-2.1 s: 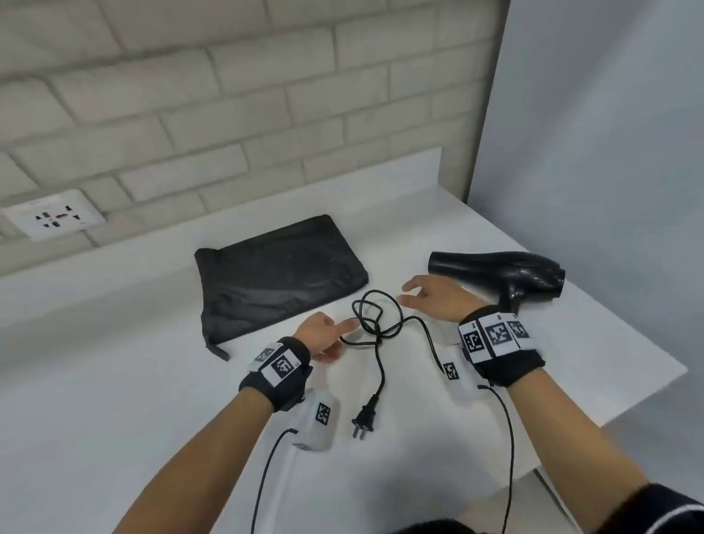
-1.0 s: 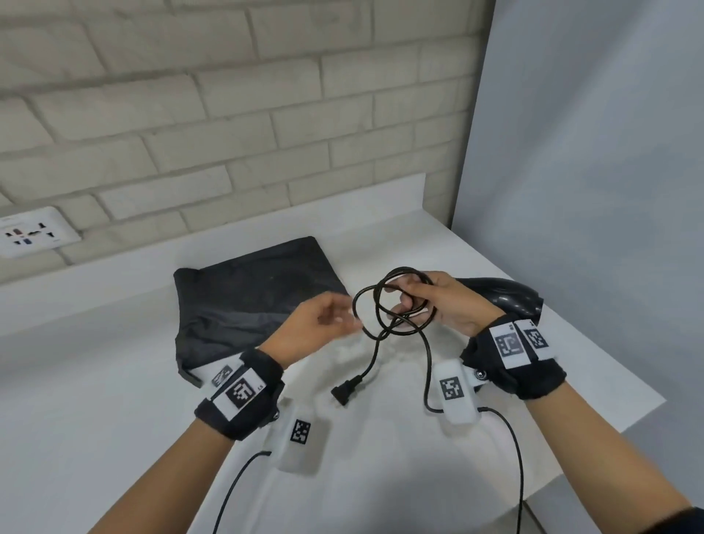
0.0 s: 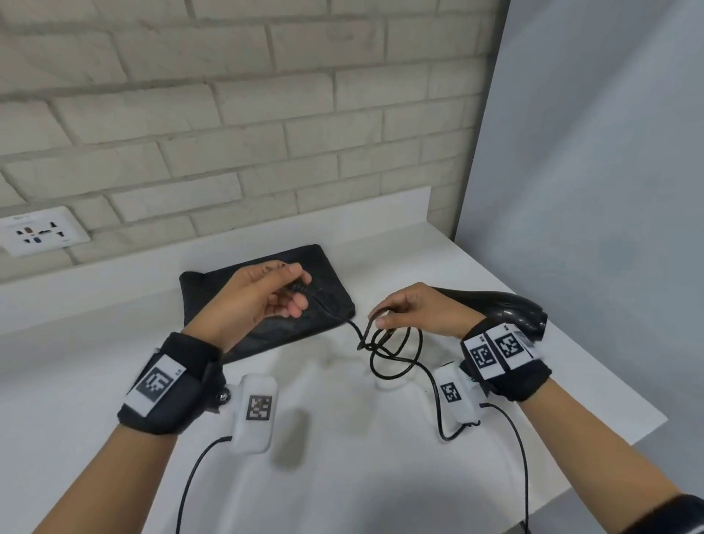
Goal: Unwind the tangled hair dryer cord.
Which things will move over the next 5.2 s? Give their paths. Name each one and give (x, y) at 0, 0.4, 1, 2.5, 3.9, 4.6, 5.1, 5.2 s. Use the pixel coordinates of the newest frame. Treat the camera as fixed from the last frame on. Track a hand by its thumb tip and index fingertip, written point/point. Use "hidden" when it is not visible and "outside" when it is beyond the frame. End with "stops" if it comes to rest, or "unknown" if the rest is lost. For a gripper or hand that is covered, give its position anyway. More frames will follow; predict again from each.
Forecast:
black hair dryer power cord: (385, 344) (379, 336) (392, 317) (390, 292) (360, 319) (361, 316) (355, 327) (356, 325)
left hand: (304, 262)/(312, 279) (290, 218)/(300, 233) (268, 236)/(274, 248) (337, 197)/(345, 212) (357, 287)/(349, 305) (322, 285)/(337, 293) (348, 294)/(350, 309) (344, 286)/(347, 300)
right hand: (376, 325)/(366, 319) (386, 360)/(377, 334) (413, 297)/(397, 301) (386, 226)/(372, 248) (377, 256)/(382, 264) (377, 236)/(383, 242) (384, 252)/(394, 224) (390, 275)/(384, 245)

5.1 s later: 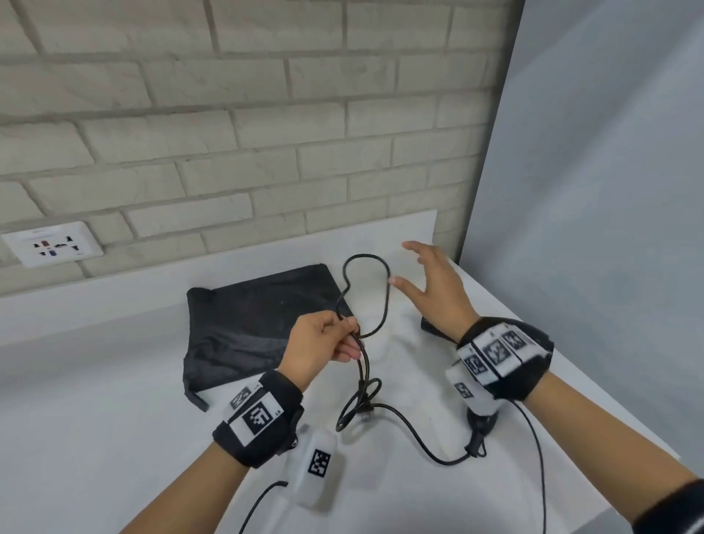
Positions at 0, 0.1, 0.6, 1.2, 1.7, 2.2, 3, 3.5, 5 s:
black hair dryer power cord: (362, 350) (362, 348) (378, 353) (370, 347) (371, 335) (352, 328) (378, 335) (390, 331) (386, 356)
left hand: (355, 317)/(357, 332) (352, 309)/(354, 324) (365, 307)/(375, 314) (347, 319)/(350, 299) (342, 282)/(343, 286) (280, 276)/(283, 279) (365, 302)/(371, 287) (379, 295)/(372, 308) (343, 310)/(347, 314)
right hand: (392, 277)/(402, 249) (398, 300)/(392, 270) (378, 328)/(373, 325) (383, 314)/(374, 325) (384, 295)/(375, 311) (370, 301)/(374, 314) (360, 276)/(356, 300) (382, 262)/(369, 280) (382, 301)/(377, 308)

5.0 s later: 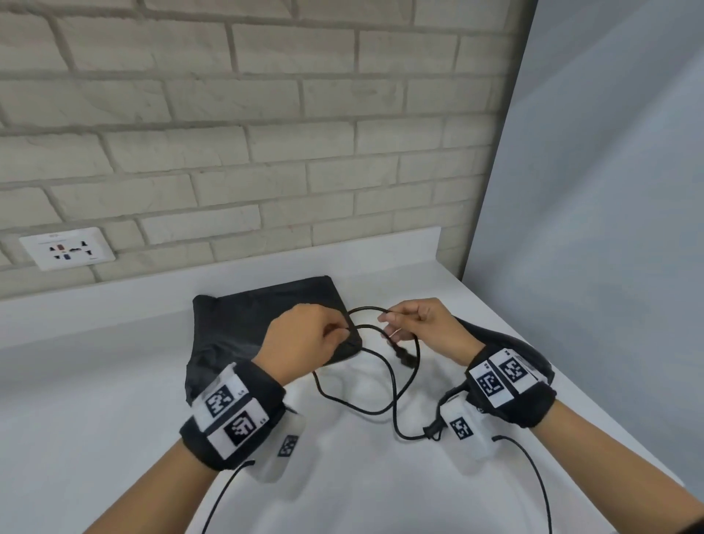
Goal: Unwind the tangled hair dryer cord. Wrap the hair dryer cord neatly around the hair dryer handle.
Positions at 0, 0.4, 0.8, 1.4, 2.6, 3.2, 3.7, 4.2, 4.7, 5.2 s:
black hair dryer: (508, 345) (508, 345) (508, 345) (509, 358) (386, 470) (407, 475) (432, 471) (435, 463) (431, 455) (427, 454)
black hair dryer power cord: (387, 369) (389, 400) (387, 383) (366, 377) (338, 378) (325, 389) (386, 359) (389, 350) (389, 345) (380, 303)
left hand: (347, 322)/(350, 325) (255, 338)/(263, 352) (287, 374)/(276, 359) (323, 329)/(324, 326) (312, 371)/(315, 349) (296, 366)/(300, 364) (417, 334)/(421, 310) (428, 299)/(445, 308) (408, 348)/(407, 357) (372, 318)/(379, 329)
right hand: (385, 315)/(380, 321) (409, 299)/(395, 300) (403, 309)/(389, 308) (467, 396)/(440, 365) (413, 403)/(413, 374) (454, 405)/(432, 372) (459, 335)/(443, 348) (477, 268)/(431, 315) (467, 280)/(452, 326) (445, 296)/(443, 332)

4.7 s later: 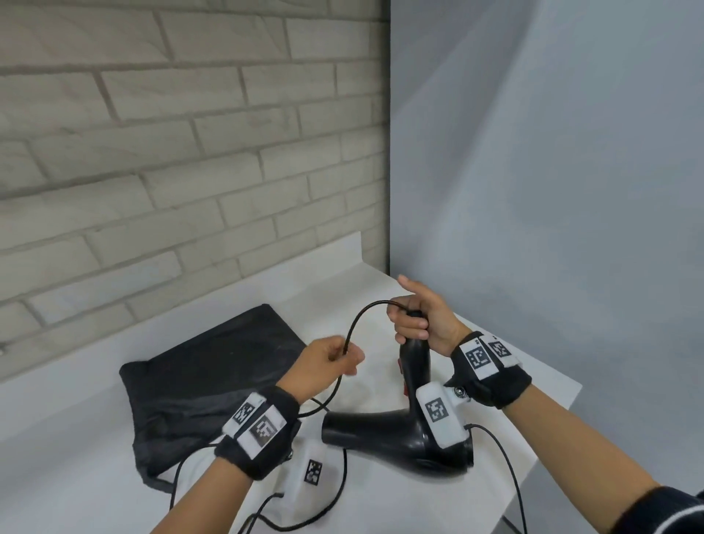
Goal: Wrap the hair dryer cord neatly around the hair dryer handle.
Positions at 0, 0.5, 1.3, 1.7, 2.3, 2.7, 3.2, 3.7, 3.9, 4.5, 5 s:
black hair dryer power cord: (344, 352) (327, 316) (343, 411) (359, 332) (364, 329) (362, 323) (345, 292) (362, 292) (382, 319) (383, 332) (374, 314)
left hand: (361, 350)/(363, 358) (323, 332)/(331, 341) (398, 332)/(405, 334) (382, 291)/(371, 302) (369, 294)/(374, 309) (354, 305)/(365, 318) (264, 345)/(275, 336) (285, 327)/(291, 316) (321, 386)/(321, 379) (394, 313)/(393, 316) (371, 316)/(366, 320)
right hand: (395, 277)/(393, 319) (381, 295)/(387, 326) (378, 292)/(357, 314) (380, 284)/(353, 314) (377, 293)/(372, 321) (378, 294)/(390, 311) (411, 286)/(422, 301) (404, 285)/(414, 300) (403, 282)/(409, 298) (380, 294)/(384, 320) (389, 291)/(406, 313)

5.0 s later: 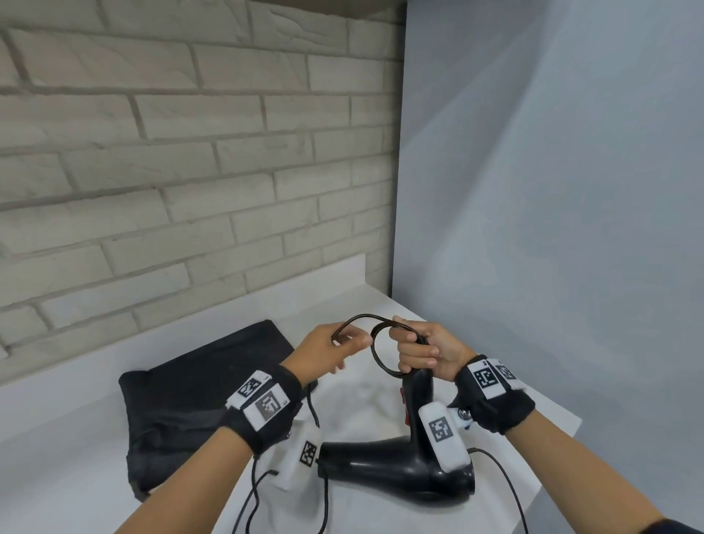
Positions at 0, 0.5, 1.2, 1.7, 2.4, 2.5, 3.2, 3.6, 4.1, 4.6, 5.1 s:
black hair dryer: (408, 459) (407, 458) (408, 460) (412, 462) (421, 455) (420, 455) (412, 464) (409, 464) (411, 475) stops
black hair dryer power cord: (377, 336) (372, 339) (371, 340) (380, 337) (402, 327) (398, 331) (387, 363) (383, 347) stops
left hand: (374, 338)/(370, 341) (373, 338)/(374, 346) (359, 269)/(367, 287) (339, 314)/(339, 322) (309, 392)/(318, 377) (328, 411)/(326, 422) (424, 335)/(430, 336) (398, 300)/(402, 303) (352, 306)/(353, 321) (378, 347)/(381, 341) (381, 338)/(382, 348)
right hand: (393, 314)/(409, 337) (389, 313)/(406, 336) (383, 321)/(405, 341) (395, 314)/(418, 337) (422, 306)/(440, 328) (415, 303)/(434, 328) (403, 327)/(389, 338) (393, 322)/(408, 339) (394, 315)/(404, 341) (397, 317)/(412, 342) (403, 305)/(413, 343)

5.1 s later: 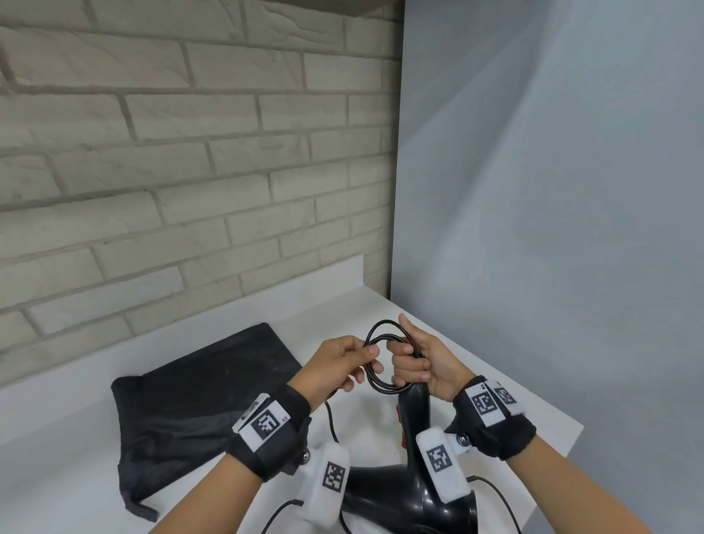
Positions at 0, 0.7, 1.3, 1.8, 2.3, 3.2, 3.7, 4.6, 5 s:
black hair dryer power cord: (382, 356) (367, 369) (378, 361) (375, 362) (380, 352) (365, 358) (362, 361) (363, 365) (368, 362)
left hand: (379, 345)/(379, 355) (309, 286)/(320, 297) (380, 365)/(376, 360) (378, 351)/(366, 370) (303, 439)/(300, 416) (277, 471)/(268, 479) (329, 344)/(337, 349) (346, 349)/(353, 352) (353, 348)/(365, 358)
right hand: (400, 311)/(411, 351) (372, 335)/(396, 358) (383, 325)/(407, 353) (383, 324)/(404, 351) (398, 318)/(417, 343) (385, 323)/(407, 350) (374, 327)/(396, 353) (370, 327)/(391, 358) (377, 323)/(396, 353)

